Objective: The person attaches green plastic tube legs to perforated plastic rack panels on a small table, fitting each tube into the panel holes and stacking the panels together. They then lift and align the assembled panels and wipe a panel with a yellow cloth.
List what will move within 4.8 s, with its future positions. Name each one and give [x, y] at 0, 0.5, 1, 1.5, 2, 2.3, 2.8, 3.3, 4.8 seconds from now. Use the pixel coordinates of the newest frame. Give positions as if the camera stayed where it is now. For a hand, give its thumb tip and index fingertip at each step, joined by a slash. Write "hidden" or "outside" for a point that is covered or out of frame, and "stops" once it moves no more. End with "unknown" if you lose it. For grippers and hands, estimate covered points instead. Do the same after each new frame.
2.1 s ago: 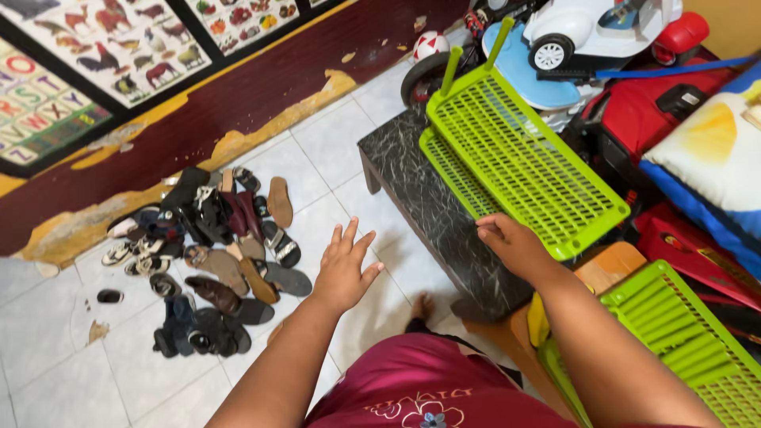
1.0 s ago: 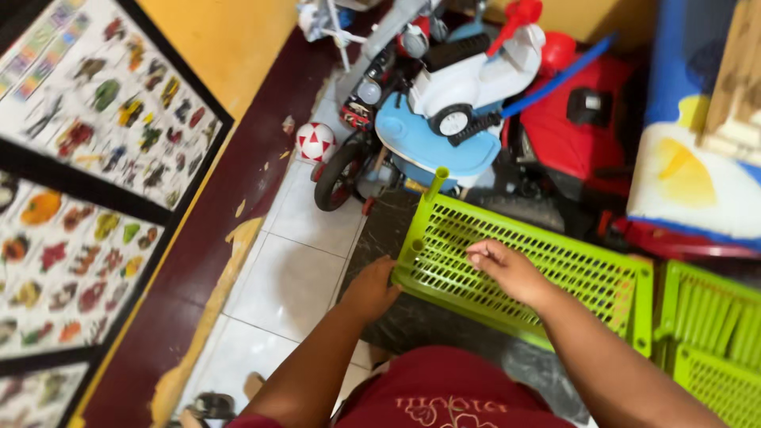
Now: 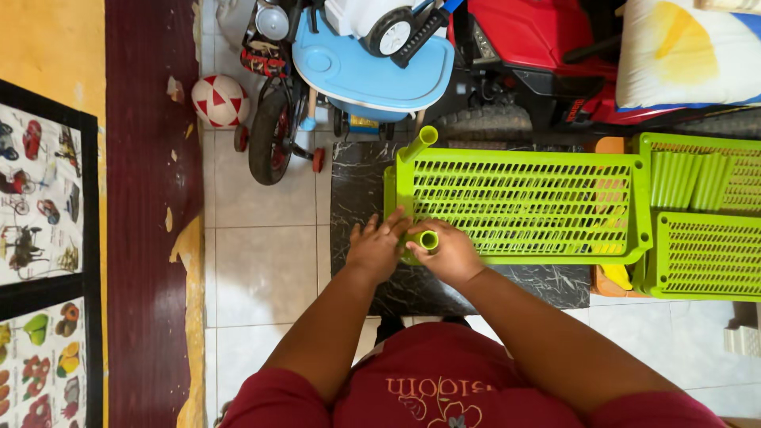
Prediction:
green plastic tube leg: [421, 245] [415, 244] [508, 250] [659, 347] outside outside outside outside [743, 193]
left hand: [402, 249]/[408, 219] [385, 254]/[401, 221] [400, 251]/[397, 215] [585, 334]/[593, 304] outside [751, 422]/[750, 409] outside outside/[743, 220] [721, 240]/[706, 213]
right hand: [407, 248]/[412, 232] [414, 255]/[408, 239] [491, 255]/[492, 240] [629, 336]/[638, 321] outside outside outside outside [728, 193]/[742, 165]

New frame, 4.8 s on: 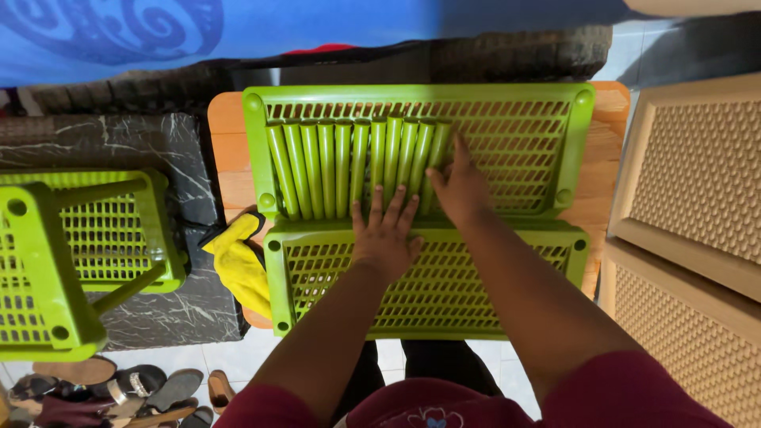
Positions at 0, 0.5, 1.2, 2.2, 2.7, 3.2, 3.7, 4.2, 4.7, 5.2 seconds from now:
green plastic tube leg: [435, 166] [420, 175] stops
left hand: [422, 238]/[415, 191] [397, 260]/[380, 202] outside outside outside outside outside outside outside outside
right hand: [420, 165]/[455, 111] [456, 252]/[477, 178] [128, 368]/[65, 330] outside outside outside outside outside outside outside

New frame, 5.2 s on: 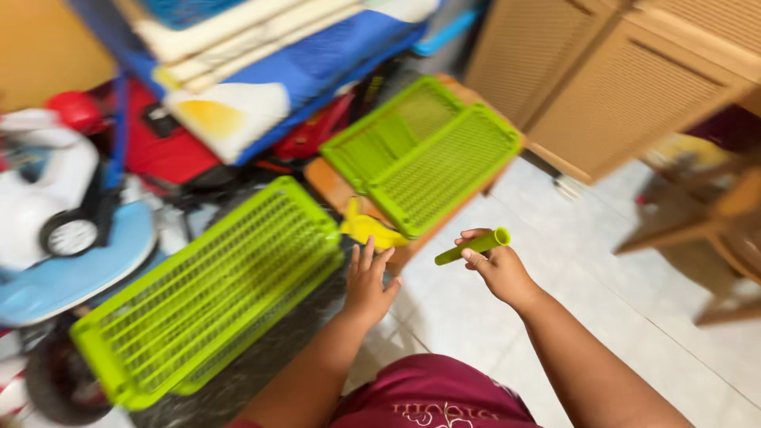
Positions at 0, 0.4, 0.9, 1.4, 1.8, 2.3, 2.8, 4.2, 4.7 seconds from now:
green plastic tube leg: [472, 247] [556, 247] [521, 151] [486, 92] [448, 95] [417, 113] [414, 120] hidden [403, 122]
left hand: [399, 282]/[391, 250] [458, 261]/[454, 229] [434, 180]/[428, 159] [415, 154]/[401, 141] [422, 152]/[406, 146] [436, 155]/[420, 148] [432, 152]/[419, 145] [371, 306]/[341, 293] [314, 367]/[282, 362]
right hand: [466, 254]/[463, 239] [543, 252]/[540, 237] [514, 164]/[511, 156] [480, 108]/[476, 104] [439, 110]/[432, 110] [405, 123]/[408, 118] [405, 125]/[409, 117] [353, 195]/[345, 195] [305, 246]/[297, 245]

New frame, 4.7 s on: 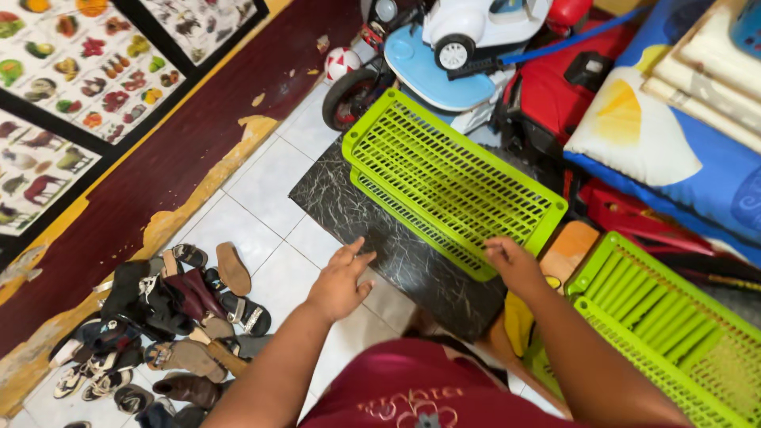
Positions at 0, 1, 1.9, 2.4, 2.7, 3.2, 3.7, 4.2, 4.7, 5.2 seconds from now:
green perforated rack panel: [455, 178] [455, 178] [438, 180] [435, 183] [451, 179] [441, 186] [440, 184] [450, 183] [450, 183] [446, 169]
left hand: [371, 285]/[372, 255] [449, 239]/[474, 228] [479, 295]/[497, 298] [483, 306]/[502, 310] [483, 306]/[515, 302] [531, 244]/[548, 221] [540, 232]/[545, 220] [472, 185]/[484, 164] [329, 158]/[334, 140] [359, 182]/[372, 172]
right hand: [485, 249]/[484, 240] [525, 297]/[535, 293] [474, 276]/[482, 270] [465, 274]/[478, 270] [495, 282]/[504, 270] [520, 231]/[535, 218] [525, 229]/[532, 222] [541, 221]/[563, 205] [363, 180]/[361, 151] [365, 193]/[346, 172]

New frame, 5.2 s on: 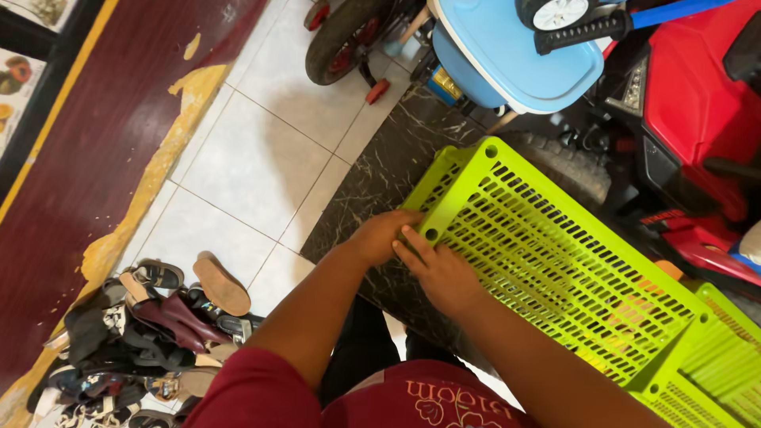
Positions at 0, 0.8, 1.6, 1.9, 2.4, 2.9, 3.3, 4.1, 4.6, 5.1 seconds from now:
green perforated rack panel: [561, 264] [557, 267] [557, 256] [558, 251] [547, 263] [561, 266] [565, 276] [542, 277] [546, 280] [557, 287]
left hand: [408, 237]/[423, 219] [417, 240]/[423, 224] [409, 206]/[420, 183] [459, 175]/[471, 140] [459, 172]/[463, 165] [415, 179]/[414, 168] [403, 218]/[399, 206] [400, 201]/[389, 193] [400, 202]/[386, 195] [404, 202]/[383, 192]
right hand: [426, 271]/[396, 243] [420, 277]/[404, 256] [436, 242]/[433, 217] [465, 157]/[477, 135] [461, 167]/[478, 158] [492, 162]/[511, 128] [676, 321]/[703, 321] [630, 341]/[614, 349] [637, 342]/[626, 343] [648, 350]/[634, 344]

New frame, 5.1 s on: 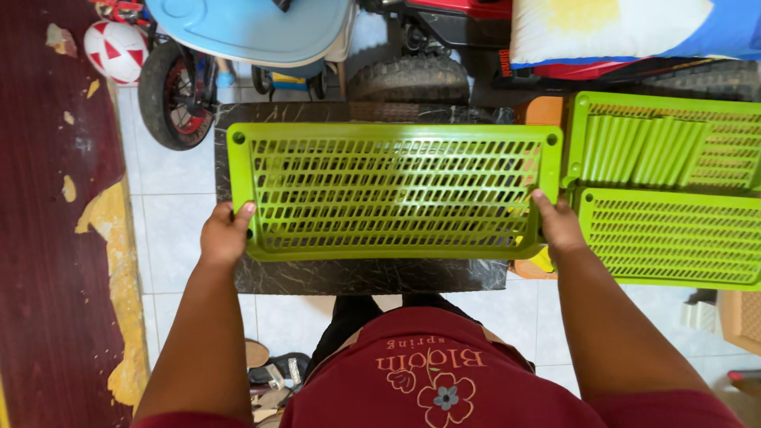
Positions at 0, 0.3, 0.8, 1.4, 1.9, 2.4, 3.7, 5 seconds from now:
green perforated rack panel: [395, 190] [399, 186] [406, 189] [530, 284] outside [749, 363] [693, 244] [738, 247]
left hand: [255, 202]/[243, 205] [250, 200]/[246, 201] [240, 193]/[239, 197] [377, 185]/[368, 178] [547, 282]/[531, 269] [602, 239]/[575, 225] [565, 247]/[536, 245] [586, 241]/[556, 223]
right hand: [534, 188]/[539, 189] [541, 185]/[541, 187] [561, 198]/[554, 203] [655, 348]/[632, 343] outside outside [755, 250]/[754, 248] outside

